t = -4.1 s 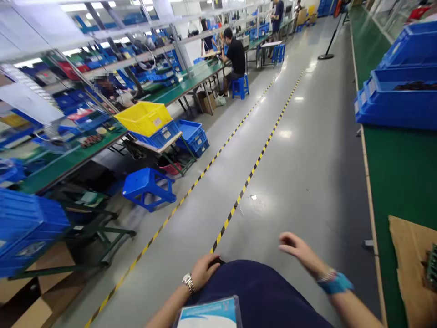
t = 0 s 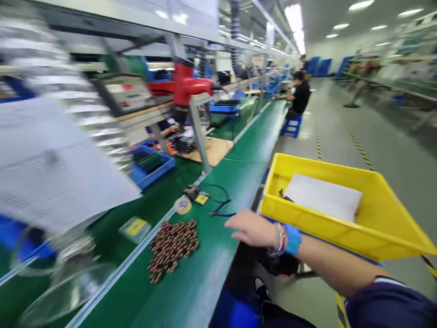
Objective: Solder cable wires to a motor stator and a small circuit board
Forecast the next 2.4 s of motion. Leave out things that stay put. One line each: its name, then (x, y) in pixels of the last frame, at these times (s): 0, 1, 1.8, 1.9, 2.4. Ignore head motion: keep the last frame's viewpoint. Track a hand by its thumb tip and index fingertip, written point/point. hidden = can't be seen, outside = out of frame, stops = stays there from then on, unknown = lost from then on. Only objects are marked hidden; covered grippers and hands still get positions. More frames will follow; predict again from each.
white paper sheets: (322, 197) (302, 153) (71, 272) (47, 265) (31, 207)
right hand: (235, 235)/(228, 225) (319, 144)/(307, 149) (95, 199)/(100, 205) (55, 194)/(61, 199) (5, 161)/(12, 173)

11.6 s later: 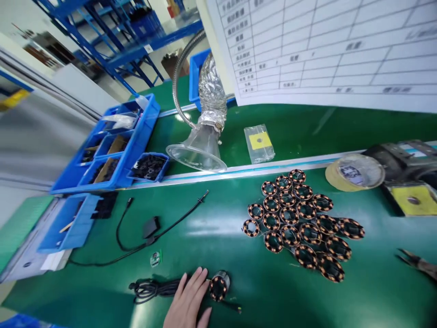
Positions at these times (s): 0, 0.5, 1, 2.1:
left hand: (201, 300)/(210, 282) (205, 309)/(206, 284) outside/(205, 323) (222, 308)/(214, 289)

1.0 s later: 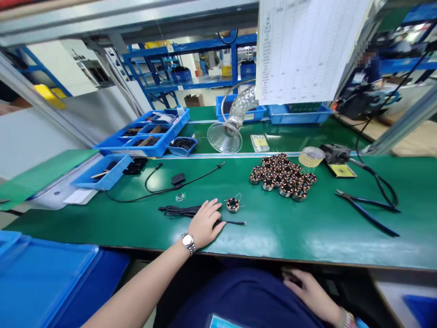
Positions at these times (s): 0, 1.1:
left hand: (223, 221)/(220, 221) (233, 214)/(229, 201)
right hand: (286, 283)/(282, 274) (206, 176)/(206, 177)

